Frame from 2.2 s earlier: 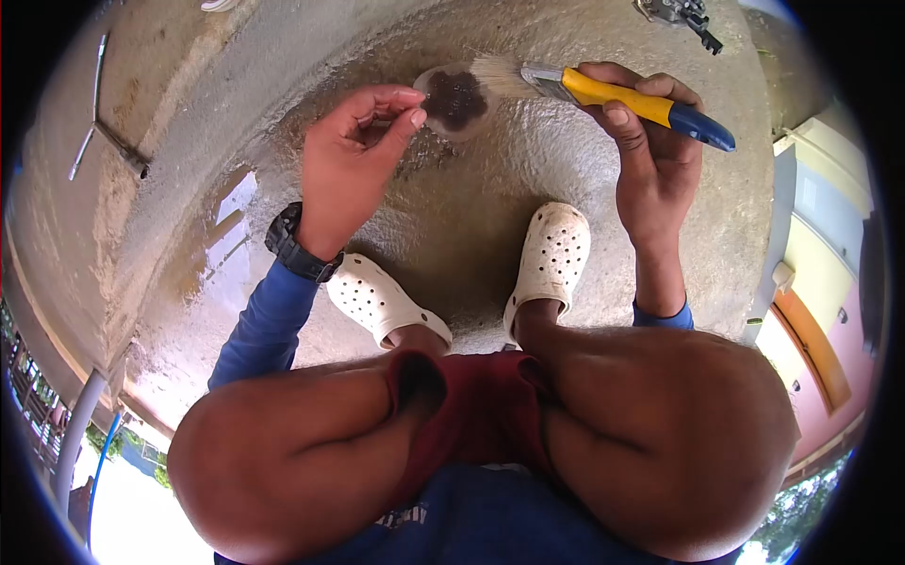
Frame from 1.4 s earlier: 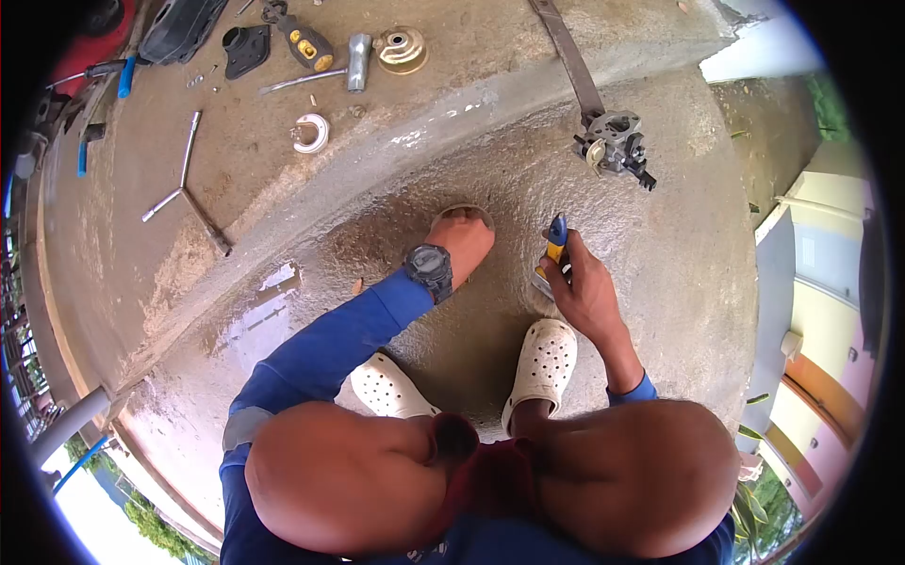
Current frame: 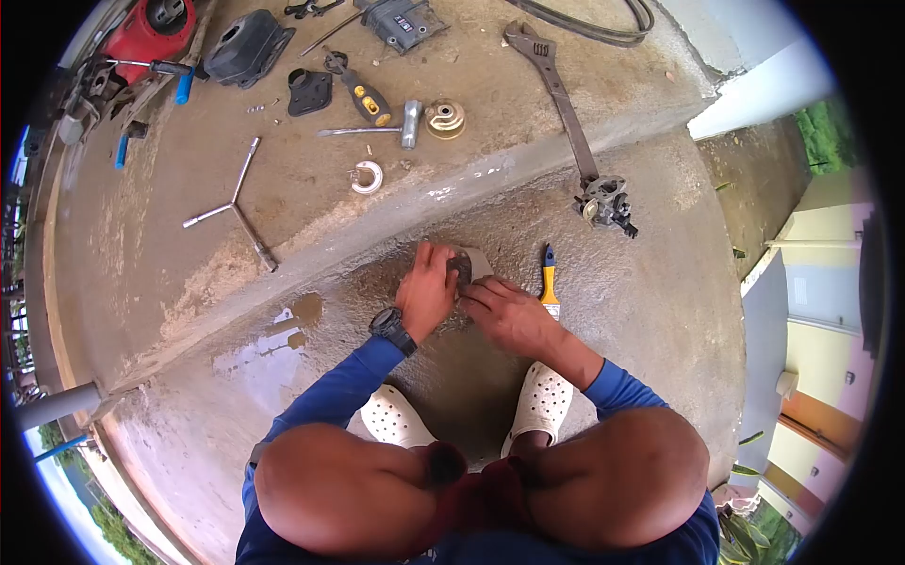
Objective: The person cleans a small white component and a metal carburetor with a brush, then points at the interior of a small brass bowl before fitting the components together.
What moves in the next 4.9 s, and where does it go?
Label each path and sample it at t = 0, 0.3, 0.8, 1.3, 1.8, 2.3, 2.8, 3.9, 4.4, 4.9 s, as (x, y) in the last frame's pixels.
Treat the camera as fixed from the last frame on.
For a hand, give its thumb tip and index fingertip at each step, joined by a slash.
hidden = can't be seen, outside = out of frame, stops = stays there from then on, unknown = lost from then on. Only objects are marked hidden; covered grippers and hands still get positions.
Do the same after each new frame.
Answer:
small brass jet tube: hidden hidden hidden hidden hidden hidden (465, 263) (479, 287) stops
small clear plastic cup: (468, 267) (473, 270) (500, 279) hidden hidden hidden (487, 267) stops
left hand: (454, 268)/(449, 248) (452, 269)/(445, 249) (488, 277)/(493, 261) (508, 288)/(513, 272) (503, 285)/(509, 270) (486, 269)/(493, 256) (461, 262)/(465, 249) (472, 286)/(472, 280) (471, 288)/(469, 281) (471, 296)/(469, 283)
right hand: (482, 314)/(468, 299) (501, 315)/(492, 299) (511, 314)/(502, 298) (507, 296)/(507, 285) (502, 293)/(505, 285) (499, 287)/(496, 277) (500, 279)/(497, 268) (491, 280)/(493, 271) (484, 284)/(488, 282) (490, 282)/(486, 294)

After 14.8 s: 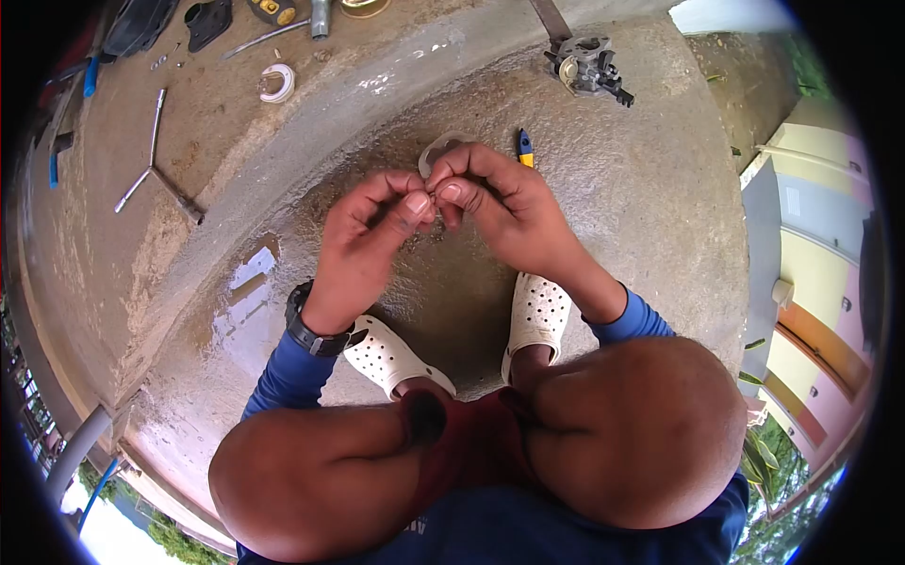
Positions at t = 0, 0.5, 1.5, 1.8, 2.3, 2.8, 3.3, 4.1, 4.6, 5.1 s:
left hand: (421, 194)/(429, 192) (414, 192)/(429, 189) (409, 191)/(426, 190) (417, 192)/(423, 188) (424, 193)/(418, 182) stops

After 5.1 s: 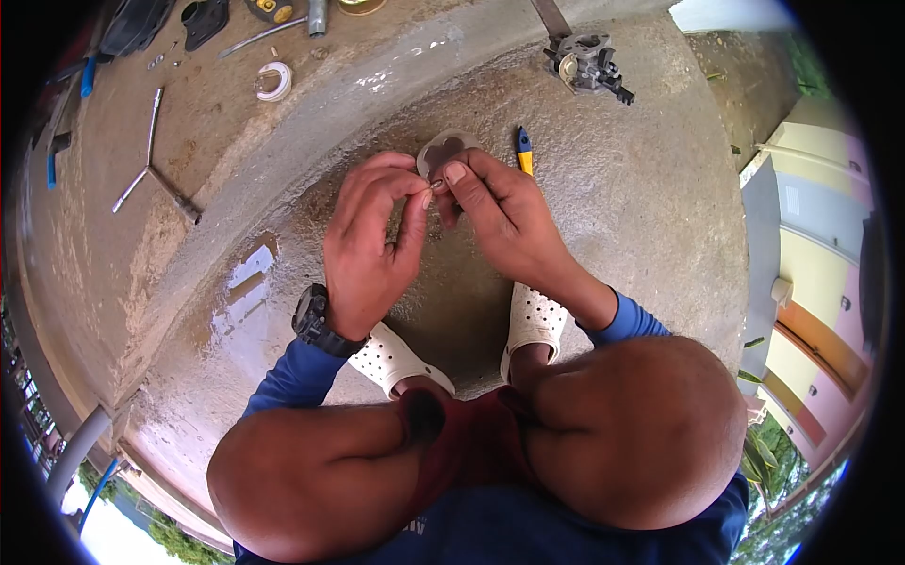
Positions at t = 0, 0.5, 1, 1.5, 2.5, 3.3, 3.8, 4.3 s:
right hand: (441, 174)/(443, 190) (450, 170)/(440, 179) (439, 194)/(441, 176) (444, 180)/(442, 199) (439, 188)/(440, 199) (451, 187)/(437, 203) stops

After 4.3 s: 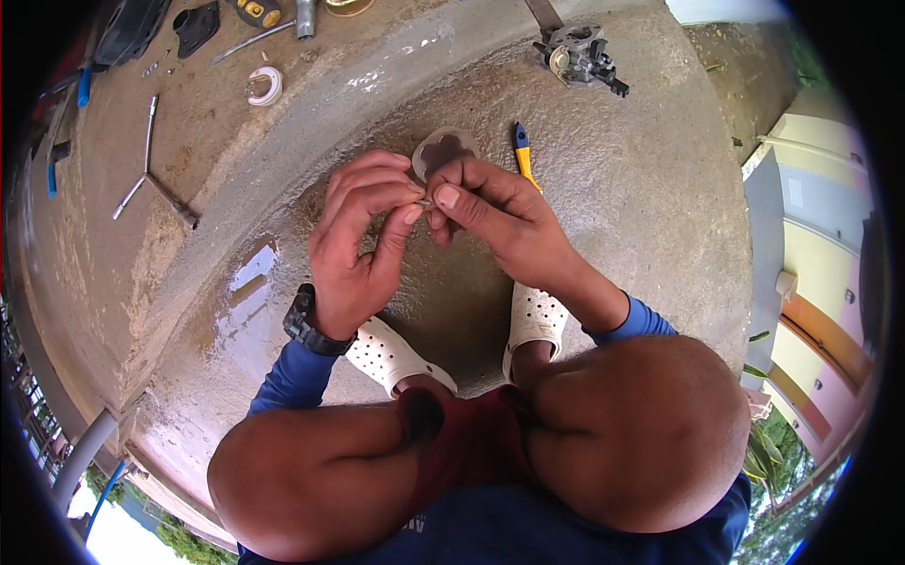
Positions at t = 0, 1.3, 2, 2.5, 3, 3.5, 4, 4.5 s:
small clear plastic cup: (445, 153) (445, 153) (445, 153) (461, 159) (471, 170) (438, 174) stops
left hand: (417, 203)/(411, 191) (444, 169)/(440, 166) (461, 161)/(456, 163) (446, 166)/(442, 169) (452, 183)/(449, 177) (411, 88)/(402, 81) (314, 41)/(313, 27) (279, 91)/(269, 55)
right hand: (444, 190)/(427, 202) (505, 141)/(505, 134) (536, 153)/(539, 152) (532, 160)/(534, 157) (469, 194)/(475, 133) (481, 186)/(491, 139) (522, 156)/(538, 131) (512, 162)/(527, 147)

